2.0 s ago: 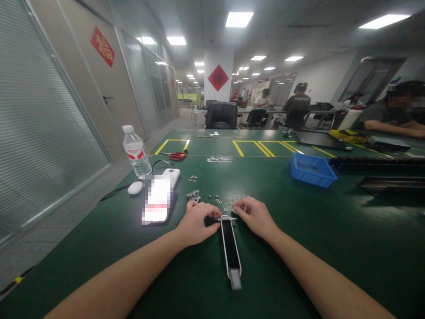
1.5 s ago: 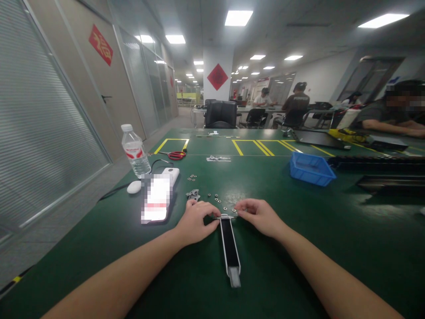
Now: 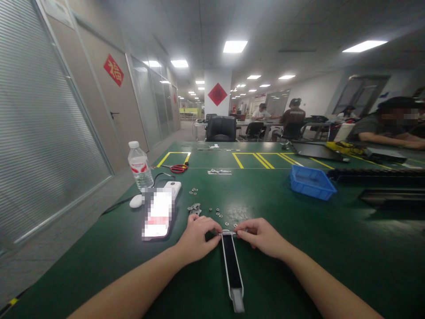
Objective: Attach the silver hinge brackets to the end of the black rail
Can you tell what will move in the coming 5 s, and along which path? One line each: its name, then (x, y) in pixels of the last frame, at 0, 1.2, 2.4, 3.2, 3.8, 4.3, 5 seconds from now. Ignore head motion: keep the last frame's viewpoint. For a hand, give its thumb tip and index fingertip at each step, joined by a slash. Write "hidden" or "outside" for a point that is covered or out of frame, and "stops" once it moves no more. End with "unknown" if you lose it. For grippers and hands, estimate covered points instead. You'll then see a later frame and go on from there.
left hand: (219, 238)/(222, 237) (220, 237)/(222, 236) (220, 237)/(223, 236) (219, 241)/(223, 232) stops
right hand: (236, 234)/(233, 236) (237, 239)/(230, 229) (236, 235)/(234, 238) (242, 228)/(235, 224) (240, 230)/(234, 228) (240, 229)/(238, 232) (239, 224)/(237, 228)

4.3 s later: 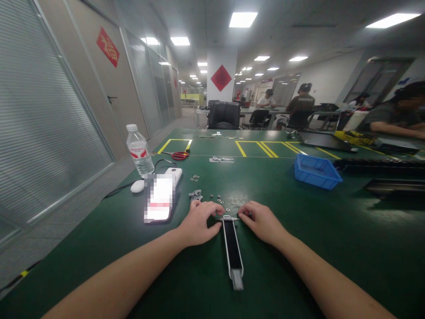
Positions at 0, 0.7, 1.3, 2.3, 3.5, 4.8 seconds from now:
small silver ring fastener: (238, 214) (238, 209) (227, 221) (227, 219) (216, 210) (212, 210)
left hand: (219, 224)/(224, 217) (222, 223)/(226, 215) (226, 223)/(226, 223) (223, 219)/(227, 220) (214, 211)/(220, 212) (209, 211)/(215, 210)
right hand: (241, 215)/(239, 217) (240, 210)/(238, 214) (229, 220)/(228, 224) (230, 221)/(229, 224) (239, 217)/(235, 218) (237, 219)/(235, 224)

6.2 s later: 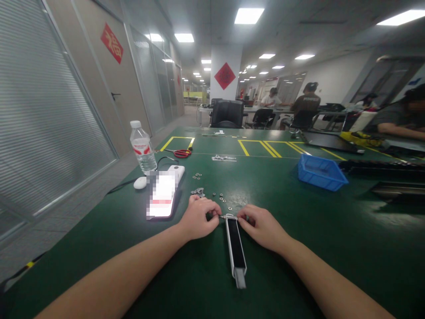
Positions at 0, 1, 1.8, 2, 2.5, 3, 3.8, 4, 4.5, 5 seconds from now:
left hand: (216, 216)/(220, 218) (217, 217)/(221, 218) (217, 217)/(221, 218) (218, 217)/(222, 218) (219, 217)/(222, 218) (220, 218)/(222, 217) (221, 219)/(223, 217) (221, 219)/(223, 216) (221, 220)/(223, 217) (224, 220)/(222, 218)

